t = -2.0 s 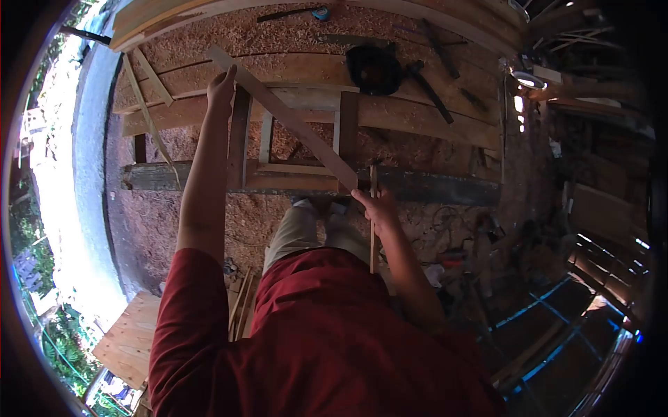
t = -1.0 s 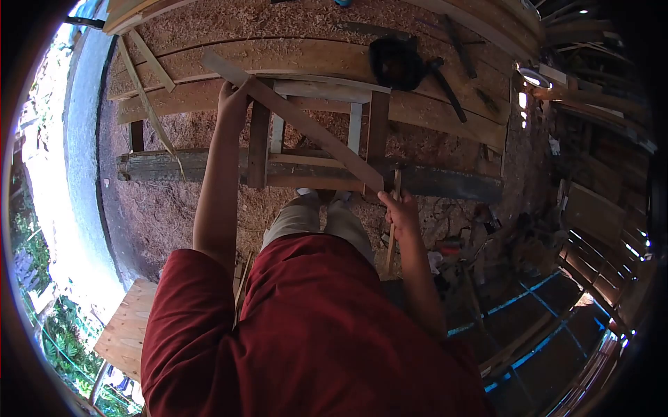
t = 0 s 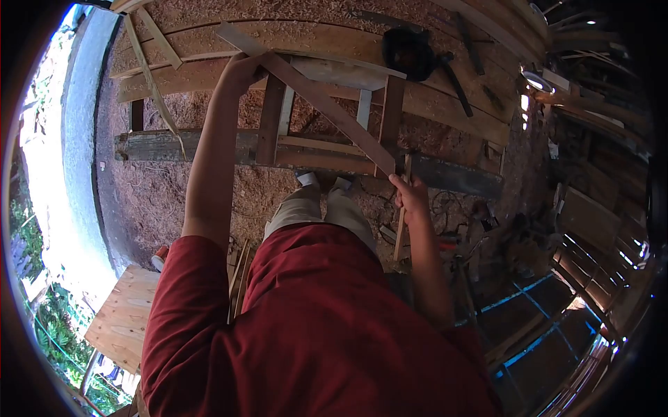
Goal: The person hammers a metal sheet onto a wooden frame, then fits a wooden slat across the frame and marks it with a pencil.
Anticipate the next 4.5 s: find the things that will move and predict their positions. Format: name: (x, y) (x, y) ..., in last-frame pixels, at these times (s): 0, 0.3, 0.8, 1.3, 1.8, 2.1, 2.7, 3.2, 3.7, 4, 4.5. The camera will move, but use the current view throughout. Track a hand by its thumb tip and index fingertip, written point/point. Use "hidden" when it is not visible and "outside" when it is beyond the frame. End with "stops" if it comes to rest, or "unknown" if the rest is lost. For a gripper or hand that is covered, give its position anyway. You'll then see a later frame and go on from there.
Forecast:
thin wooden slat with angled end: (315, 95) (315, 96) (313, 97) (315, 97) (314, 97) (315, 97) (317, 99) (335, 106) (359, 117) (364, 120) (367, 119)
left hand: (267, 50)/(266, 54) (271, 52)/(271, 54) (269, 51)/(268, 60) (268, 53)/(262, 67) (270, 50)/(272, 57) (269, 52)/(265, 70) (272, 55)/(229, 54) (374, 155)/(392, 142) (384, 164)/(407, 161) stops

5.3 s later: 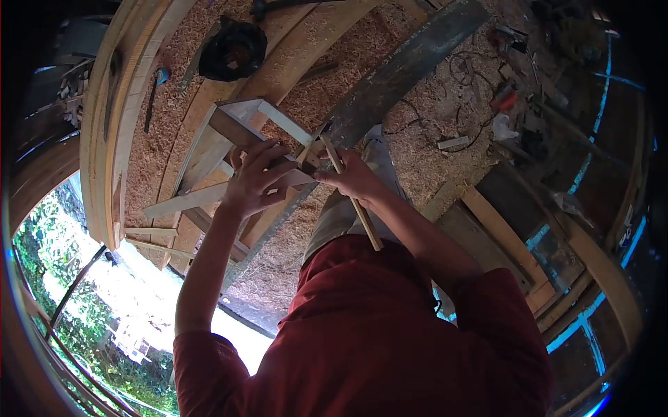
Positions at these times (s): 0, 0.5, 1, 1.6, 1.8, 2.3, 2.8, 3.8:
thin wooden slat with angled end: (222, 192) (222, 192) (222, 193) (218, 195) (211, 199) (201, 196) stops
left hand: (281, 189)/(293, 166) (277, 188)/(290, 166) (276, 189)/(290, 166) (279, 189)/(289, 165) (274, 190)/(268, 160) (170, 217)/(175, 211) stops

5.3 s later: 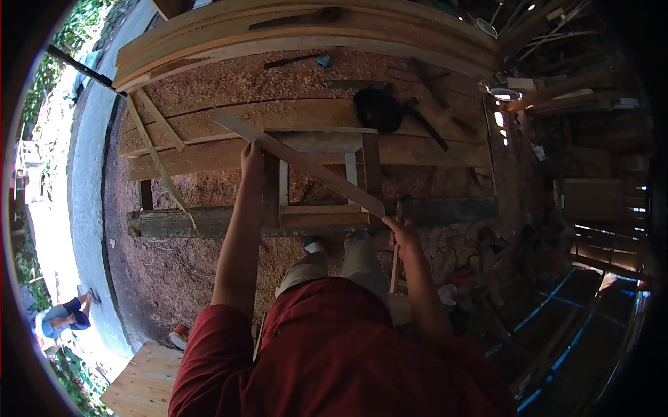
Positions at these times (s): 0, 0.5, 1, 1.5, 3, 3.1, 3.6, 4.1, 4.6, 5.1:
thin wooden slat with angled end: (304, 164) (305, 163) (309, 166) (310, 167) (308, 167) (309, 167) (313, 169) (318, 170) (320, 172) (326, 172)
left hand: (255, 140)/(265, 139) (251, 139)/(250, 138) (263, 138)/(255, 134) (263, 137)/(255, 132) (270, 139)/(255, 133) (271, 138)/(255, 132) (272, 138)/(255, 131) (274, 142)/(256, 131) (276, 139)/(263, 132) (283, 137)/(266, 133)

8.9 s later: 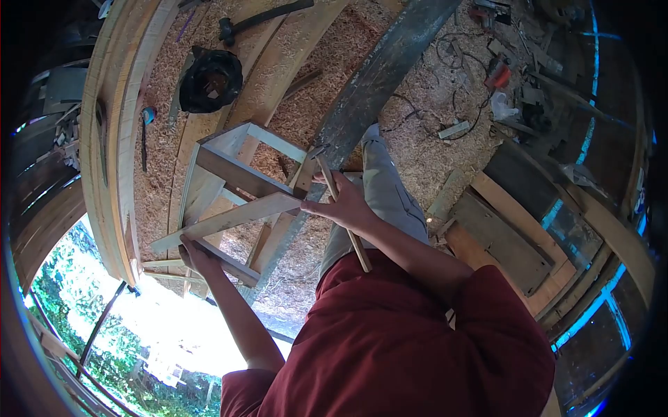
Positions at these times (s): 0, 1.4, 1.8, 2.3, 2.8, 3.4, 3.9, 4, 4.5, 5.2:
thin wooden slat with angled end: (225, 220) (226, 219) (226, 219) (222, 221) (207, 228) (207, 231) (209, 230) (209, 230) (207, 232) (208, 236)
left hand: (181, 237)/(184, 233) (181, 237)/(184, 233) (180, 237)/(183, 233) (179, 240)/(183, 236) (179, 249)/(182, 242) (184, 249)/(187, 240) (185, 249)/(188, 240) (185, 250)/(188, 240) (183, 250)/(186, 240) (183, 253)/(180, 249)
right hand: (302, 210)/(318, 177) (306, 204)/(318, 175) (304, 203)/(319, 176) (294, 206)/(316, 175) (294, 209)/(321, 177) (295, 203)/(314, 183) (296, 200)/(315, 189) (297, 199)/(315, 190) (295, 202)/(313, 194) (292, 206)/(311, 193)

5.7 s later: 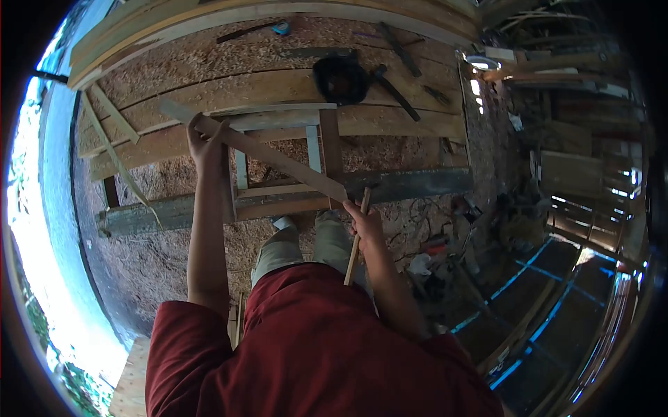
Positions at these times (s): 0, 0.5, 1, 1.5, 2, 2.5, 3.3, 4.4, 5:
thin wooden slat with angled end: (256, 149) (264, 153) (272, 156) (266, 153) (262, 154) (263, 154) (263, 153) (257, 152) (256, 150)
claw hammer with light wooden handle: (358, 234) (359, 232) (369, 230) (364, 229) (362, 230) (362, 230) (370, 218) stops
left hand: (226, 122)/(204, 113) (220, 127)/(205, 113) (218, 127)/(202, 113) (219, 127)/(202, 114) (219, 126)/(203, 114) (220, 127)/(203, 114) (219, 126)/(203, 114) (215, 129)/(184, 123) (217, 128)/(185, 124)
right hand: (347, 201)/(355, 203) (348, 202)/(355, 203) (358, 195)/(356, 202) (350, 199)/(351, 200) (348, 200)/(350, 201) (350, 200)/(352, 201) (348, 200)/(358, 190) stops

